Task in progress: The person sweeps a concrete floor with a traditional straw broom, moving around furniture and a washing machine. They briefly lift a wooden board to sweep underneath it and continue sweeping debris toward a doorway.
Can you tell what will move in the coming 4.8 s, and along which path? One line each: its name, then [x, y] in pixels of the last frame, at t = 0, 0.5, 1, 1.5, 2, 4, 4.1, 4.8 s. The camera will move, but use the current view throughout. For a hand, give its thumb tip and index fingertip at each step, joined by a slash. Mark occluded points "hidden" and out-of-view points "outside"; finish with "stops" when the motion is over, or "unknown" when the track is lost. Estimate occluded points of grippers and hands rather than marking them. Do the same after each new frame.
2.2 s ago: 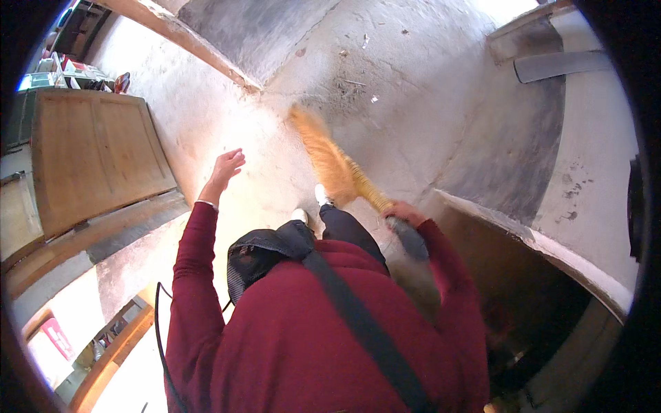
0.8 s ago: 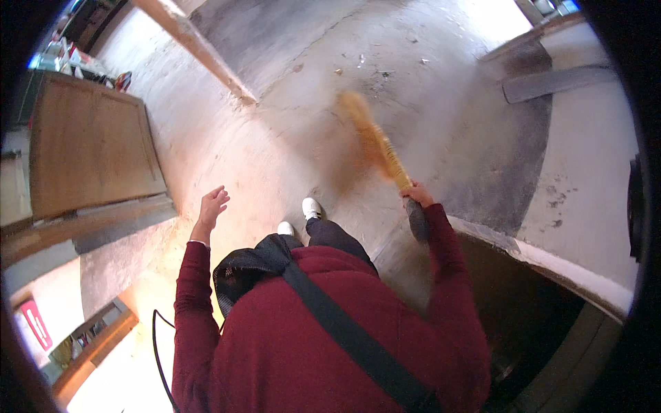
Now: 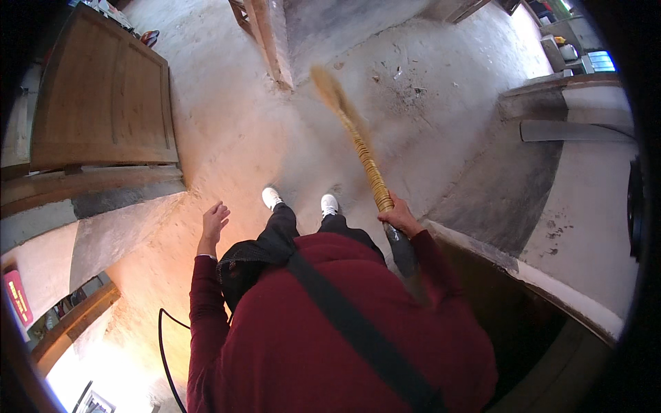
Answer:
straw broom: [362, 153] [262, 134] [225, 94] [222, 55] [225, 47] [228, 7] [232, 4] outside
wooden chair draped with a brown jacket: [240, 14] [240, 14] [240, 14] [240, 14] [240, 14] outside outside outside
left hand: [222, 205]/[222, 202] [185, 209]/[187, 206] [163, 192]/[166, 190] [134, 119]/[132, 123] [128, 88]/[131, 90] outside outside outside
right hand: [380, 215]/[384, 194] [298, 183]/[298, 157] [243, 116]/[244, 113] [225, 74]/[228, 74] [227, 70]/[234, 66] [178, 20]/[201, 26] [182, 18]/[204, 23] outside

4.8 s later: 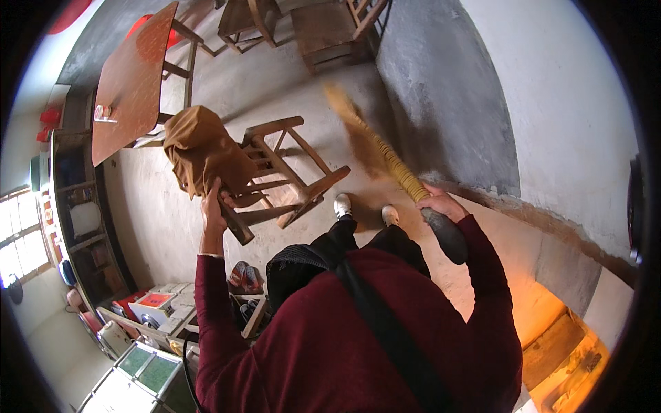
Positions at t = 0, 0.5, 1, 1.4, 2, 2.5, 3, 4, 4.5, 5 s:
straw broom: [387, 160] [327, 156] [315, 114] [291, 167] [323, 186] [397, 198] [412, 219] [398, 229] [343, 223] [273, 210]
wooden chair draped with a brown jacket: [258, 176] [245, 224] [244, 234] [244, 231] [242, 226] [250, 173] [323, 102] [359, 100] stops
left hand: [219, 179]/[220, 185] [209, 241]/[211, 248] [208, 261]/[211, 268] [207, 264]/[211, 271] [206, 251]/[207, 259] [225, 163]/[223, 172] [353, 80]/[346, 86] [383, 170]/[372, 152] [291, 252]/[282, 244] [262, 283]/[257, 278]
right hand: [415, 204]/[413, 183] [354, 185]/[354, 169] [325, 150]/[328, 135] [327, 189]/[323, 173] [358, 220]/[353, 204] [427, 277]/[432, 248] [423, 314]/[436, 289] [447, 287]/[445, 257] [393, 252]/[383, 227] [305, 234]/[305, 221]

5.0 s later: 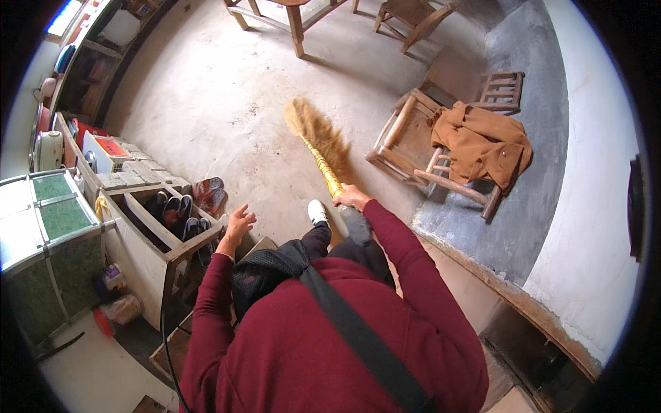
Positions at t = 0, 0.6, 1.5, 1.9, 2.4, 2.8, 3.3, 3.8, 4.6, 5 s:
straw broom: [323, 160] [345, 107] [350, 38] [348, 68] [327, 82] [293, 59] [257, 53] [233, 45] [217, 73] [221, 35]
left hand: [253, 213]/[247, 204] [247, 190]/[241, 187] [272, 160]/[262, 157] [279, 153]/[271, 149] [273, 151]/[265, 147] [264, 152]/[256, 151] [220, 143]/[218, 145] [202, 156]/[202, 158] [201, 159]/[201, 162] [191, 139]/[191, 141]
right hand: [334, 201]/[339, 191] [362, 144]/[365, 133] [374, 67]/[372, 58] [406, 93]/[393, 77] [365, 107]/[359, 102] [333, 74]/[324, 70] [279, 60]/[280, 60] [237, 55]/[240, 57] [234, 84]/[237, 82] [240, 42]/[241, 38]

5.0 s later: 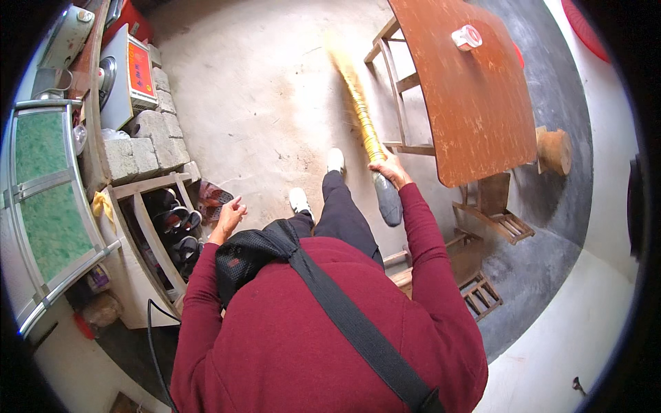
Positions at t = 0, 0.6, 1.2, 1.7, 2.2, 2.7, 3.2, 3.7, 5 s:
straw broom: [362, 119] [318, 64] [330, 17] outside outside outside outside outside outside
left hand: [245, 206]/[240, 196] [251, 138]/[245, 132] [233, 65]/[230, 66] [216, 27]/[214, 29] [233, 7]/[230, 10] outside outside outside outside
right hand: [371, 165]/[374, 148] [339, 101]/[337, 98] [333, 43]/[333, 40] [319, 12]/[323, 13] outside outside outside outside outside

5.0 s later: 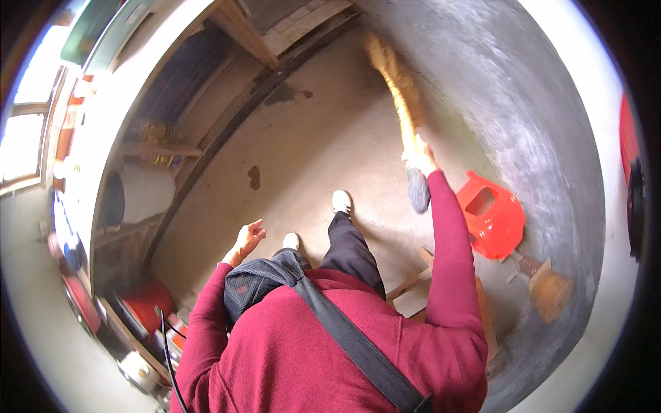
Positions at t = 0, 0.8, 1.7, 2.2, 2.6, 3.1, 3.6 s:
straw broom: [403, 112] [284, 188] [275, 255] [247, 287] [261, 321] [229, 286] [236, 211]
left hand: [264, 233]/[260, 221] [276, 278]/[269, 270] [292, 324]/[286, 318] [294, 330]/[289, 324] [305, 341]/[299, 336] [291, 330]/[287, 325] [273, 321]/[269, 316]
right hand: [402, 155]/[409, 143] [327, 213]/[319, 196] [316, 274]/[307, 260] [289, 286]/[277, 278] [287, 316]/[281, 311] [272, 291]/[260, 279] [245, 229]/[249, 224]

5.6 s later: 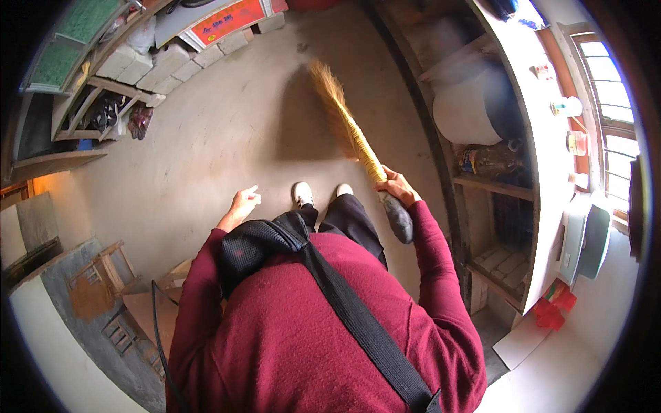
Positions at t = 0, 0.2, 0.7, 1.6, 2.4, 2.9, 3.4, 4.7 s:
straw broom: [356, 139] [388, 106] [402, 63] [346, 30] [239, 69] [232, 96] [264, 117] [196, 181]
left hand: [258, 199]/[256, 186] [264, 187]/[260, 176] [286, 159]/[280, 151] [288, 176]/[281, 176] [282, 239]/[276, 239] [275, 238]/[269, 236] [271, 244]/[266, 242] [273, 255]/[270, 253]
right hand: [377, 186]/[373, 171] [396, 158]/[396, 142] [423, 93]/[417, 83] [377, 59]/[374, 47] [267, 87]/[262, 72] [297, 99]/[282, 85] [298, 154]/[293, 154] [215, 189]/[221, 188]

